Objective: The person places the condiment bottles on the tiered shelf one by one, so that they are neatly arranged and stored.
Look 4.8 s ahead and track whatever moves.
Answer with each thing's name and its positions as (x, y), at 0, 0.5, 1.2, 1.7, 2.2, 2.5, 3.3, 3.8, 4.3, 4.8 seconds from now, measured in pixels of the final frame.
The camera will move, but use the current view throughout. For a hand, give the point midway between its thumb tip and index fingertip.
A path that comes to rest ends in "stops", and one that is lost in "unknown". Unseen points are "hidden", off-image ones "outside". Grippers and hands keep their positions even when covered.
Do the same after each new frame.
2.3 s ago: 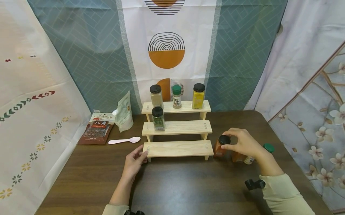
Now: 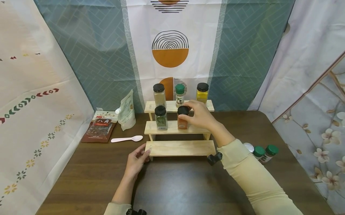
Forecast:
silver-lidded jar of orange-brown spice: (247, 149) (247, 149) (247, 149) (247, 149) (247, 149) (247, 149) (245, 153) (242, 150) (236, 131) (221, 120)
right hand: (178, 111) (179, 111) (203, 120) (218, 124) (227, 131) (232, 136) (243, 151) (240, 147) (235, 129) (220, 117)

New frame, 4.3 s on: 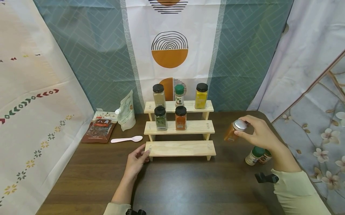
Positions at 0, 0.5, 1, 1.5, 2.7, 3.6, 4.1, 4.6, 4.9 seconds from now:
silver-lidded jar of orange-brown spice: (235, 131) (220, 120) (204, 120) (201, 118) stops
green-capped bottle of pale spice: (254, 156) (254, 156) (254, 156) (254, 156) (254, 156) (254, 156) (255, 155) (247, 148) (240, 143)
right hand: (235, 129) (219, 117) (203, 117) (199, 114) (234, 132) (253, 149) (254, 153) (247, 144) (238, 140)

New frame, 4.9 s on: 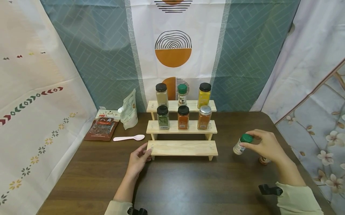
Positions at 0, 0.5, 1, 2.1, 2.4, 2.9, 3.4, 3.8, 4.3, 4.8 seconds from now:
green-capped bottle of pale spice: (243, 144) (222, 143) (201, 142) (173, 141) stops
green-capped bottle of dark red spice: (265, 160) (265, 160) (265, 160) (265, 160) (265, 160) (265, 160) (265, 160) (265, 160) (269, 154) (263, 150)
right hand: (241, 141) (220, 139) (197, 139) (168, 139) (176, 140) (202, 143) (234, 140) (256, 141) (266, 150) (261, 145)

